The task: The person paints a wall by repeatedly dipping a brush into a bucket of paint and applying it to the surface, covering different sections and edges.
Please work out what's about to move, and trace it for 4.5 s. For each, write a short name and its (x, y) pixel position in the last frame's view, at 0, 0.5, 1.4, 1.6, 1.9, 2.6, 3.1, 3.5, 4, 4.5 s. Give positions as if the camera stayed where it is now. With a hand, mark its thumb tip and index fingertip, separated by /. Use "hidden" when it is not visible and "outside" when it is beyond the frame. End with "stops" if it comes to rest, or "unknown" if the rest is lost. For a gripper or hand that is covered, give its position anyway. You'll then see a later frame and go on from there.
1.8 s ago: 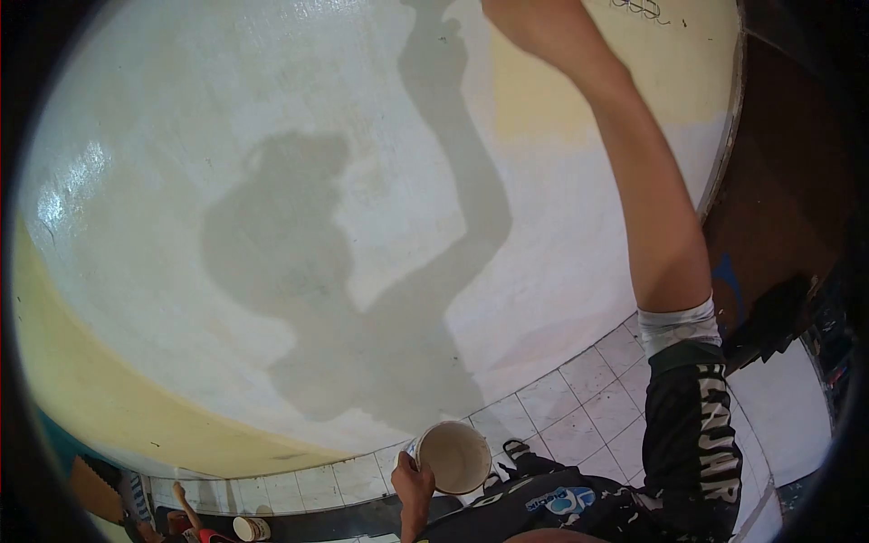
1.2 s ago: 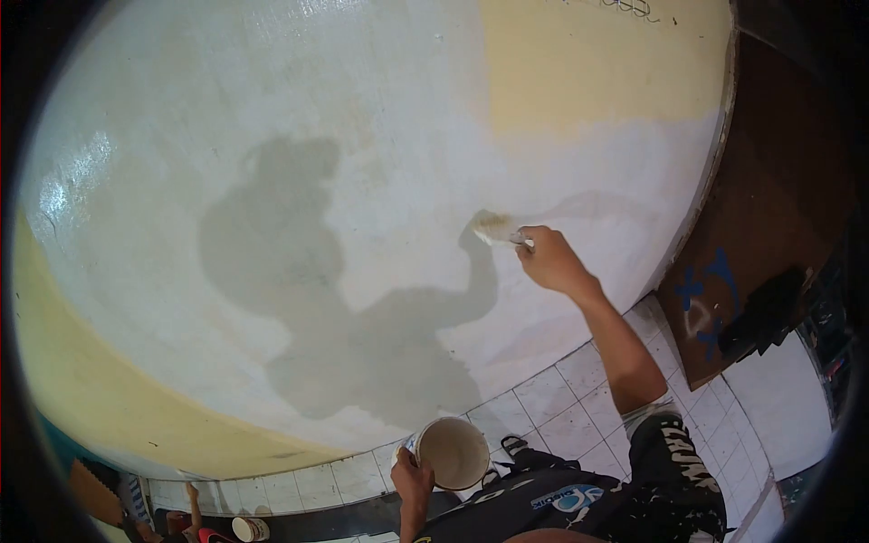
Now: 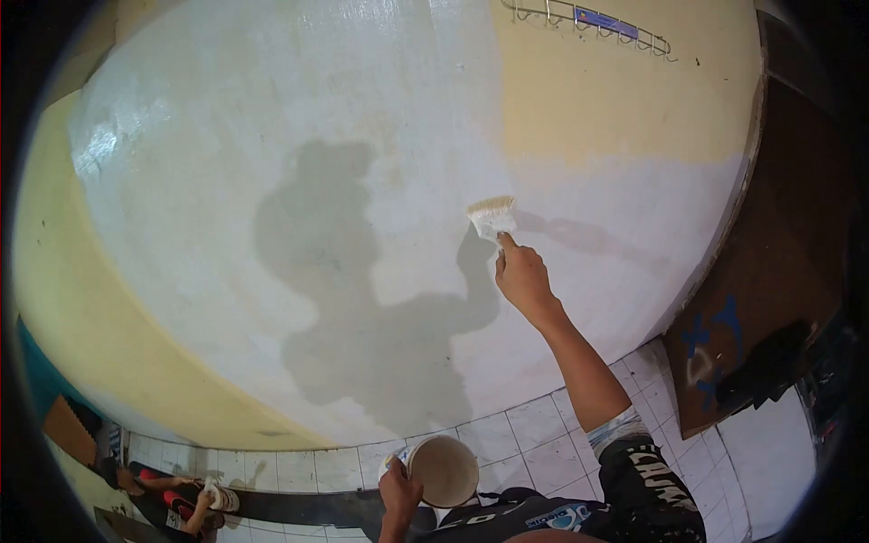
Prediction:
white paint bucket: (440, 471) (509, 510) (583, 542) outside outside (490, 513) (408, 449) (423, 416) (434, 396) (436, 394)
wide paintbrush: (496, 224) (570, 479) (641, 514) (641, 519) (641, 518) (576, 403) outside outside (466, 23) (478, 112)
left hand: (417, 473)/(404, 475) (479, 516)/(465, 524) outside outside outside (460, 519)/(450, 525) (385, 456)/(377, 455) (395, 420)/(390, 427) (408, 393)/(402, 400) (408, 393)/(403, 398)
right hand: (502, 259)/(503, 237) (593, 491)/(584, 480) (661, 526)/(654, 515) (661, 529)/(654, 520) (660, 528)/(653, 520) (610, 430)/(601, 414) (541, 6)/outside outside (499, 31)/(500, 21) outside

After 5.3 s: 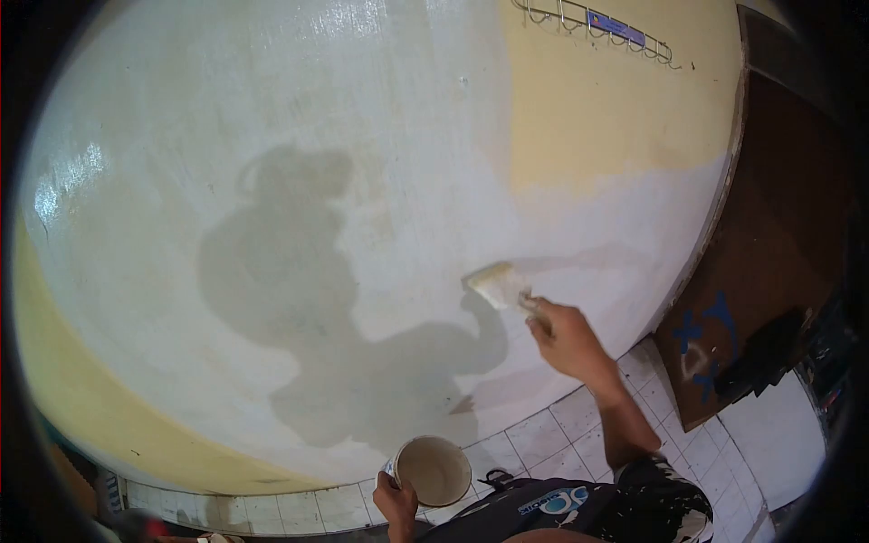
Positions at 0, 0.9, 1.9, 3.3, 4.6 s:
white paint bucket: (430, 471) (429, 488) (434, 489) (437, 494) (477, 532)
wide paintbrush: (505, 291) (456, 184) (463, 155) (473, 221) (555, 450)
left hand: (404, 479)/(395, 488) (400, 497)/(392, 502) (404, 497)/(396, 502) (407, 501)/(399, 506) (450, 542)/outside
right hand: (533, 319)/(526, 293) (500, 216)/(492, 195) (495, 204)/(485, 177) (506, 239)/(502, 223) (577, 468)/(568, 458)

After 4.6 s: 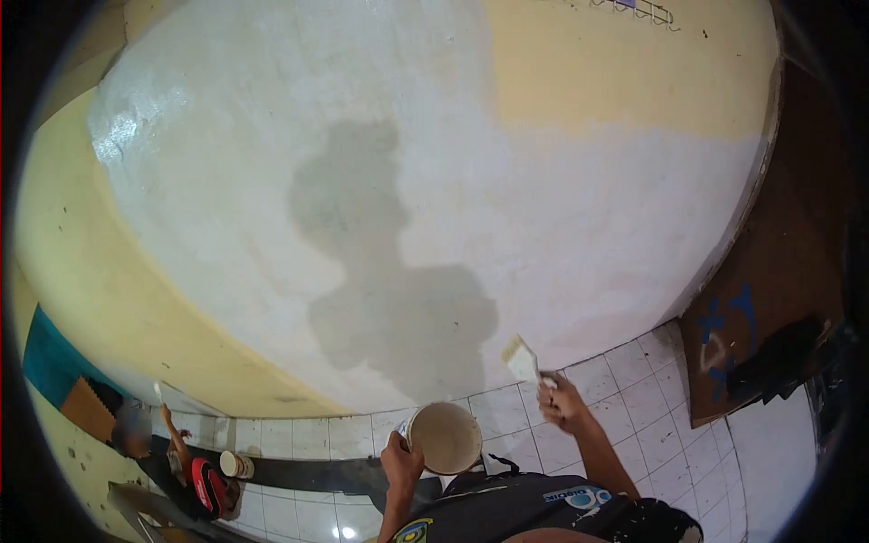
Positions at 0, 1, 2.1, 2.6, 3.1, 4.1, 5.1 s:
white paint bucket: (443, 438) (581, 524) (575, 539) (590, 536) (600, 534) (610, 539) (623, 515)
wide paintbrush: (524, 364) (651, 493) (634, 518) (634, 524) (629, 535) (588, 542) (610, 515)
left hand: (415, 443)/(406, 447) (552, 525)/(539, 528) outside (567, 539)/outside (578, 534)/(568, 535) (591, 536)/(581, 537) (605, 512)/(594, 517)
right hand: (542, 387)/(537, 377) (664, 514)/(659, 501) (652, 534)/(645, 521) (650, 540)/(643, 528) outside/(643, 532) (600, 542)/(600, 540) (622, 519)/(623, 520)

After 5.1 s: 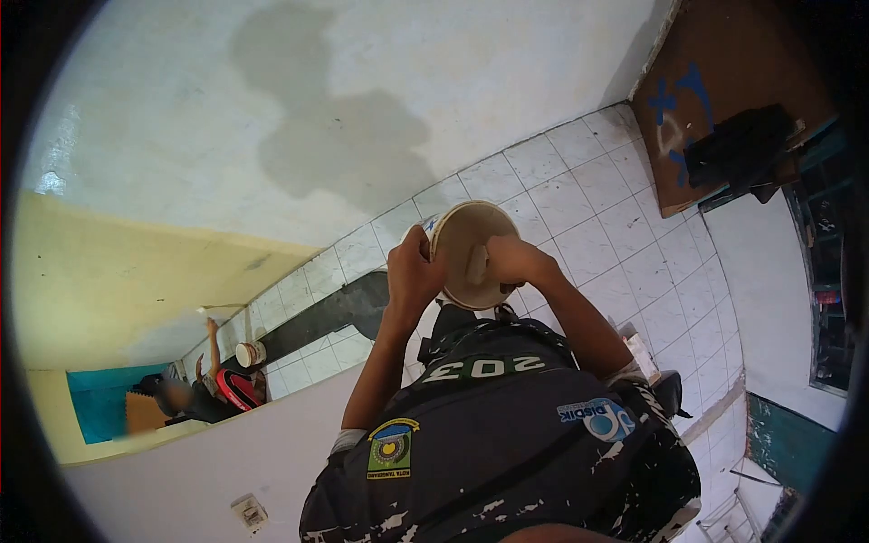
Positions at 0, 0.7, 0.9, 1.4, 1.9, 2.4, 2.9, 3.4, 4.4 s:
white paint bucket: (472, 254) (411, 205) (366, 181) (288, 154) (279, 167) (277, 154) (288, 141) (295, 143) (295, 144)
wide paintbrush: (478, 263) (433, 213) (394, 191) (276, 57) outside hidden hidden outside outside
left hand: (440, 247)/(425, 253) (376, 204)/(362, 215) (338, 186)/(327, 196) (273, 159)/(266, 168) (260, 176)/(255, 184) (259, 168)/(253, 176) (266, 155)/(261, 163) (274, 155)/(269, 162) (274, 157)/(269, 164)
right hand: (496, 270)/(503, 273) (467, 231)/(464, 215) (421, 215)/(418, 192) (298, 79)/(287, 59) outside outside outside outside outside

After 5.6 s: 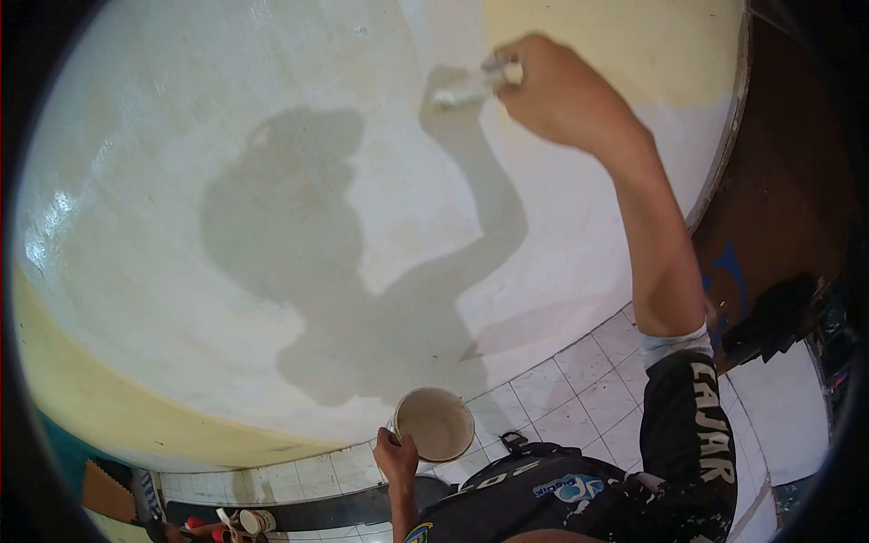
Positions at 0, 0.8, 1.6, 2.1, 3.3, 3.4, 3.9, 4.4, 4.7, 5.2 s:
white paint bucket: (433, 425) (428, 424) (426, 429) (430, 426) (449, 440) (450, 447) (461, 473) (506, 463) (504, 452) (479, 446)
wide paintbrush: (470, 90) (495, 222) (477, 135) (516, 78) (520, 87) (509, 39) (518, 205) (510, 229) (560, 53) (532, 239)
left hand: (403, 436)/(395, 443) (399, 434)/(392, 441) (397, 439)/(389, 446) (398, 434)/(390, 442) (416, 449)/(407, 456) (419, 456)/(409, 464) (434, 487)/(428, 501) (475, 483)/(469, 494) (472, 470)/(465, 481) (448, 458)/(441, 468)
right hand: (505, 88)/(502, 68) (521, 232)/(519, 224) (504, 190)/(498, 161) (551, 83)/(549, 73) (549, 90)/(544, 82) (559, 48)/(554, 42) (531, 253)/(529, 223) (526, 232)/(521, 223) (573, 97)/(567, 91) (542, 274)/(539, 250)

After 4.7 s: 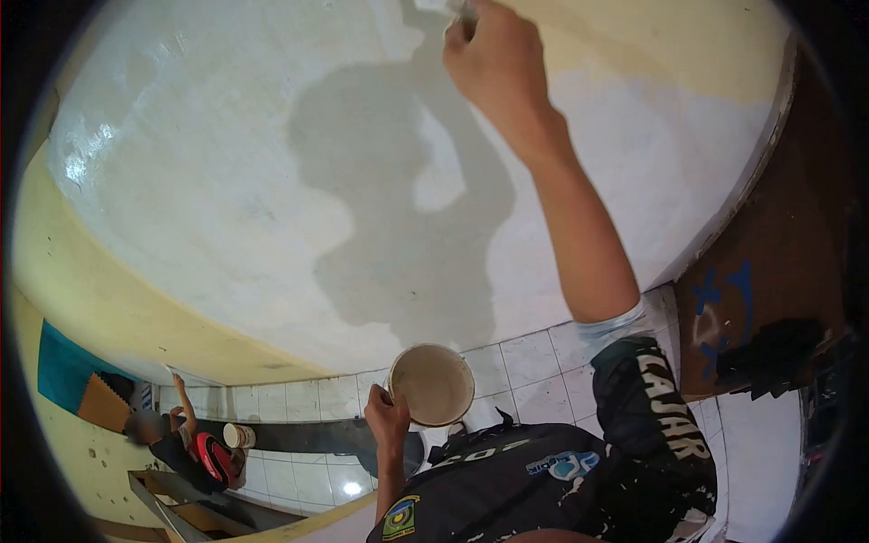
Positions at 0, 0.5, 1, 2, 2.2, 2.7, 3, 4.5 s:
white paint bucket: (430, 386) (411, 374) (413, 372) (456, 392) (475, 401) (515, 423) (525, 435) (483, 383)
wide paintbrush: (449, 7) (489, 184) (483, 81) (516, 255) (527, 360) (519, 431) (517, 433) (549, 278)
left hand: (396, 393)/(387, 402) (381, 377)/(372, 384) (381, 375)/(372, 381) (423, 393)/(412, 398) (444, 404)/(433, 408) (489, 424)/(479, 424) (506, 436)/(495, 434) (449, 380)/(436, 388)
right hand: (463, 42)/(462, 38) (493, 219)/(495, 195) (504, 82)/(506, 71) (540, 280)/(539, 264) (558, 378)/(551, 364) (541, 439)/(532, 433) (536, 442)/(527, 438) (586, 319)/(573, 303)

